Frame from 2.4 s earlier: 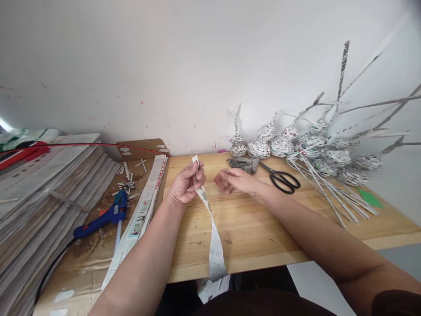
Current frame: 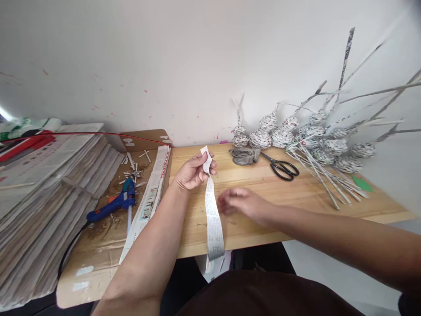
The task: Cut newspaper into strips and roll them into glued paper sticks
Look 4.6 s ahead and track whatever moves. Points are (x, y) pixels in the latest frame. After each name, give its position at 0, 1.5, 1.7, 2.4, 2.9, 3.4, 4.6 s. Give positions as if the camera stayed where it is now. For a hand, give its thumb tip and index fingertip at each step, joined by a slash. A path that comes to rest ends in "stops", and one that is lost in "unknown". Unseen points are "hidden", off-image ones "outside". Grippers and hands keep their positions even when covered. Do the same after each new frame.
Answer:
long newspaper strip: (213, 219) (217, 216) (217, 215) (222, 212) stops
crumpled grey cloth: (245, 155) (245, 155) (245, 155) (239, 157) (213, 149) (209, 149) (214, 146)
left hand: (208, 155)/(212, 157) (215, 161)/(219, 160) (214, 161)/(218, 160) (214, 159)/(219, 158) (216, 158)/(220, 159) (218, 158)/(223, 159) (227, 162)/(230, 166)
right hand: (225, 198)/(224, 201) (239, 271)/(230, 261) (239, 200)/(229, 193) (236, 160)/(239, 157) (210, 139)/(214, 149) (208, 152)/(210, 153) (227, 169)/(220, 171)

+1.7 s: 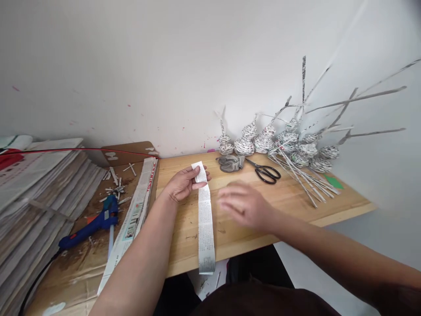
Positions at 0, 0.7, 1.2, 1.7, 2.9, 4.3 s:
long newspaper strip: (206, 225) (210, 221) (209, 218) (210, 217) (211, 219) (211, 223)
crumpled grey cloth: (231, 163) (225, 165) (200, 158) (195, 159) (199, 156) (199, 156)
left hand: (200, 170)/(205, 168) (201, 168)/(205, 167) (202, 167)/(207, 168) (204, 167)/(209, 168) (213, 171)/(216, 173) (213, 173)/(214, 176)
right hand: (225, 207)/(215, 201) (222, 168)/(225, 164) (196, 149)/(201, 158) (195, 161)/(197, 162) (214, 177)/(208, 180) (220, 170)/(217, 168)

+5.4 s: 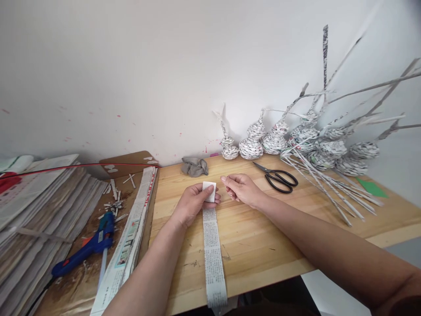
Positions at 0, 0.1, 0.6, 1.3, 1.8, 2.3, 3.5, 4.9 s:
left hand: (216, 186)/(218, 190) (216, 186)/(218, 190) (217, 187)/(220, 191) (217, 187)/(218, 191) (218, 187)/(219, 193) (218, 187)/(222, 191) (224, 191)/(226, 194) (223, 191)/(224, 195)
right hand: (221, 177)/(227, 189) (221, 176)/(224, 189) (221, 181)/(216, 176) (222, 176)/(225, 189) (224, 172)/(228, 189) (219, 188)/(215, 191) (220, 185)/(220, 189) (219, 186)/(219, 190)

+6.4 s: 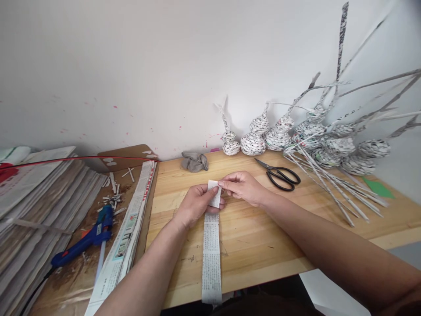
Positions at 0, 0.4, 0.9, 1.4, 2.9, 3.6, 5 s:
left hand: (222, 187)/(224, 191) (223, 187)/(224, 192) (224, 188)/(224, 193) (213, 183)/(220, 188) (221, 186)/(222, 191) stops
right hand: (218, 184)/(218, 188) (218, 183)/(218, 188) (217, 184)/(220, 189) (207, 178)/(201, 164) (218, 185)/(218, 191) stops

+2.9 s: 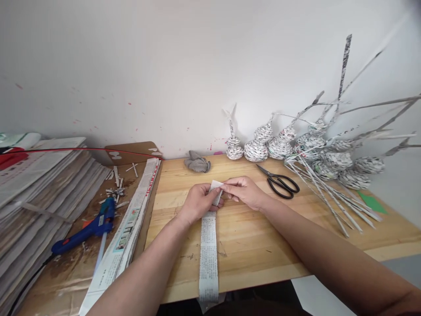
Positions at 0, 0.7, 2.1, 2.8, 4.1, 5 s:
long newspaper strip: (209, 244) (209, 244) (211, 243) (213, 244) (215, 244) (226, 237)
left hand: (224, 188)/(224, 194) (224, 189)/(225, 194) (227, 189)/(229, 195) (230, 195)/(230, 198) (231, 196)/(232, 202) (205, 174)/(201, 166)
right hand: (222, 187)/(220, 193) (223, 185)/(219, 192) (222, 184)/(220, 191) (221, 183)/(225, 188) (220, 187)/(225, 192) (229, 180)/(231, 186)

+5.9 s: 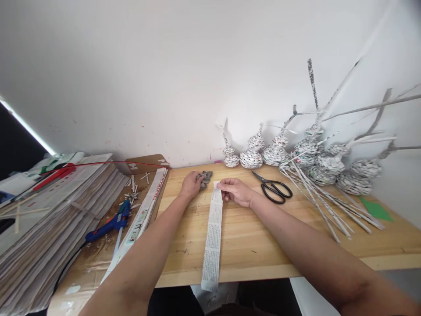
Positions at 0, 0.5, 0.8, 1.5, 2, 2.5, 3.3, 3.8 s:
long newspaper strip: (213, 237) (213, 239) (212, 241) (204, 235) stops
left hand: (204, 177)/(204, 174) (203, 166)/(203, 169) (212, 188)/(216, 186) (216, 190)/(218, 197) stops

